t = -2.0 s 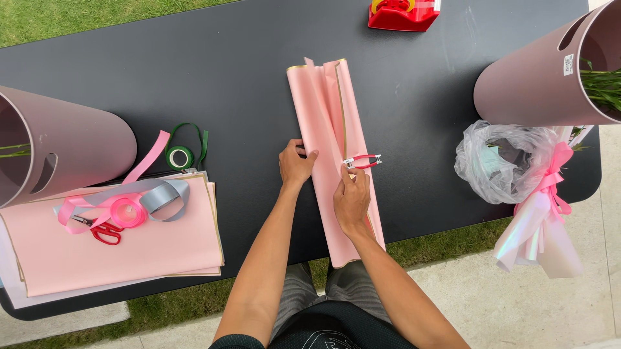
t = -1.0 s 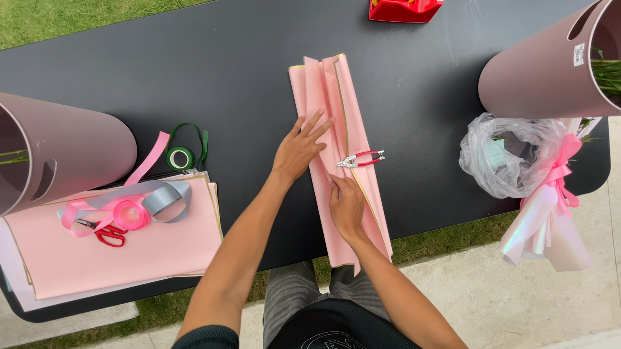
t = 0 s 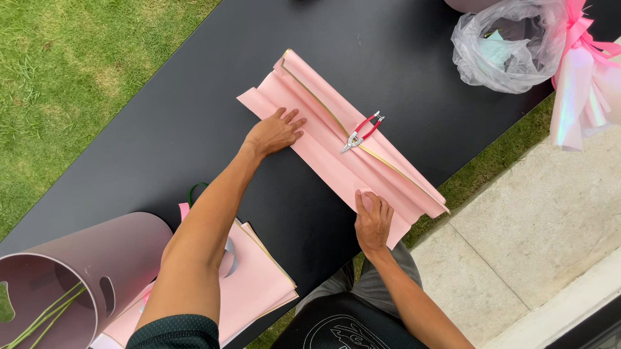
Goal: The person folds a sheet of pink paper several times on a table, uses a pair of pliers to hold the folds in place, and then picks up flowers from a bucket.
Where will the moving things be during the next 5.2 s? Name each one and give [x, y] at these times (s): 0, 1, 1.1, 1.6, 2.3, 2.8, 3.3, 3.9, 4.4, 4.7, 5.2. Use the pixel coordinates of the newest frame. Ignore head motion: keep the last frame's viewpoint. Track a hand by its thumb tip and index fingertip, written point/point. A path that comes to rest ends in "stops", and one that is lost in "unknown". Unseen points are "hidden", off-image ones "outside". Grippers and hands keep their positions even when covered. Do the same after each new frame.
left hand: [291, 137]/[297, 135] [257, 120]/[256, 133] [276, 128]/[272, 133] [321, 160]/[317, 158] [333, 164]/[320, 142] [335, 175]/[322, 172] [305, 166]/[279, 144] [297, 165]/[308, 156] [295, 163]/[305, 152] [298, 148]/[316, 137] [314, 136]/[310, 144]
right hand: [362, 205]/[357, 191] [366, 201]/[366, 196] [367, 200]/[366, 196] [359, 187]/[358, 185] [348, 175]/[345, 171] [349, 173]/[347, 167] [346, 174]/[343, 167] [352, 195]/[349, 192] [355, 199]/[351, 186] [376, 181]/[369, 175] [372, 191]/[367, 185]

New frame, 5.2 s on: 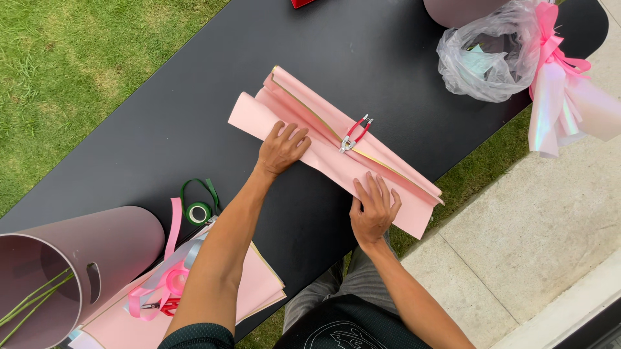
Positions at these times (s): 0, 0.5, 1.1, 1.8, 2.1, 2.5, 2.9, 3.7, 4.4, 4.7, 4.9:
pleated pink wrapping paper: [336, 156] [334, 153] [340, 145] [334, 151] [333, 151] [324, 148] [334, 146] [335, 147] [342, 148] stops
left hand: [306, 135]/[303, 143] [311, 163]/[281, 151] [346, 167]/[329, 144] [314, 168]/[321, 161] [329, 175]/[313, 162] [324, 165]/[302, 154] [334, 162]/[313, 154] [310, 157]/[310, 127] [328, 173]/[326, 162] [330, 174]/[330, 159] [337, 178]/[328, 152]
right hand: [361, 189]/[356, 183] [372, 173]/[371, 170] [371, 175]/[365, 162] [346, 188]/[341, 177] [344, 171]/[344, 147] [351, 149]/[338, 137] [357, 150]/[351, 139] [339, 172]/[332, 158] [338, 166]/[332, 156] [338, 163]/[327, 145] [335, 173]/[325, 149]

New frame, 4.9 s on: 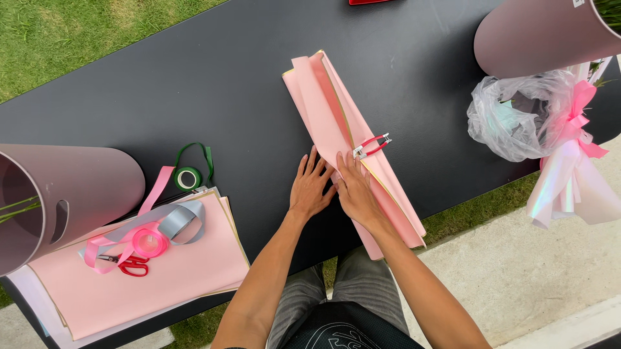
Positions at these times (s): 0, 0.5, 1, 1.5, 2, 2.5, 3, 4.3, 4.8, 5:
left hand: [338, 186]/[337, 158] [338, 187]/[340, 159] [318, 162]/[347, 140] [297, 123]/[307, 119] [290, 124]/[317, 136] [302, 148]/[303, 134] [321, 148]/[322, 138] [339, 167]/[330, 173] stops
right hand: [339, 181]/[336, 154] [344, 175]/[334, 151] [334, 182]/[322, 161] [349, 218]/[357, 186] [347, 223]/[355, 200] [345, 212]/[349, 204] [341, 179]/[347, 176] [341, 179]/[343, 167] [343, 183]/[340, 169] [348, 183]/[341, 170]

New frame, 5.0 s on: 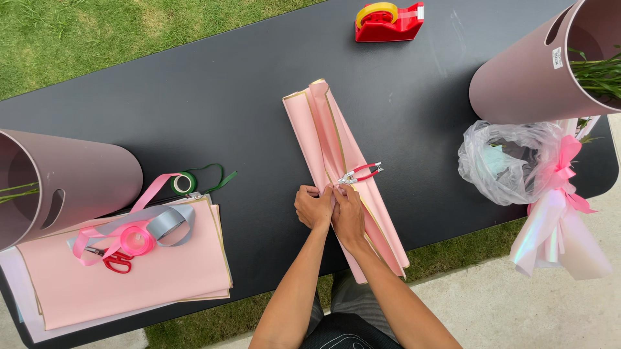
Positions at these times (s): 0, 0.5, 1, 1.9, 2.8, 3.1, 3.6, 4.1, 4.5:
left hand: [330, 188]/[319, 194] [330, 186]/[319, 190] [338, 197]/[334, 183] [344, 196]/[338, 192] [339, 199]/[342, 192] [326, 178]/[313, 172] [315, 159]/[309, 161] [325, 177]/[310, 173] [325, 182]/[318, 181]
right hand: [338, 203]/[333, 190] [368, 187]/[357, 172] [363, 179]/[355, 170] [363, 181]/[354, 170] [361, 183]/[351, 173] [357, 185]/[348, 167] [352, 174]/[343, 162] [361, 187]/[352, 172] [361, 182]/[352, 173]

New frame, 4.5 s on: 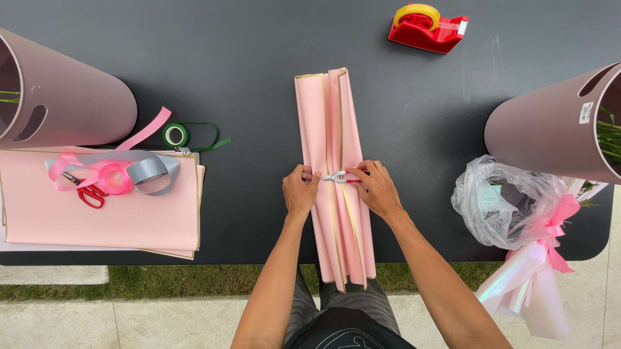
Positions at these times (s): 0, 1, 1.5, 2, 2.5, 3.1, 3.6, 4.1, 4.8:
left hand: [319, 175]/[312, 173] [318, 175]/[309, 171] [322, 193]/[314, 190] [314, 193]/[308, 189] [321, 166]/[314, 164] [316, 166]/[311, 168] [308, 163]/[306, 166] [314, 165]/[310, 166] [322, 170]/[315, 170]
right hand: [354, 185]/[348, 174] [355, 186]/[356, 169] [353, 196]/[358, 189] [359, 196]/[363, 190] [354, 162]/[359, 149] [355, 163]/[357, 159] [356, 161]/[359, 158] [356, 164]/[359, 159] [359, 188]/[354, 173]

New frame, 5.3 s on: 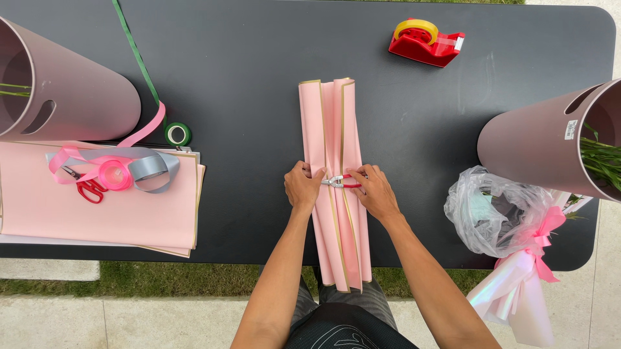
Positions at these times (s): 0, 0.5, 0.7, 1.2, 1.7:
left hand: [324, 173]/[314, 172] [308, 186]/[304, 185] [303, 209]/[301, 206] [262, 272]/[262, 268] [195, 296]/[207, 291]
right hand: [353, 191]/[349, 178] [355, 195]/[357, 179] [348, 204]/[351, 189] [288, 248]/[287, 242] [249, 271]/[246, 270]

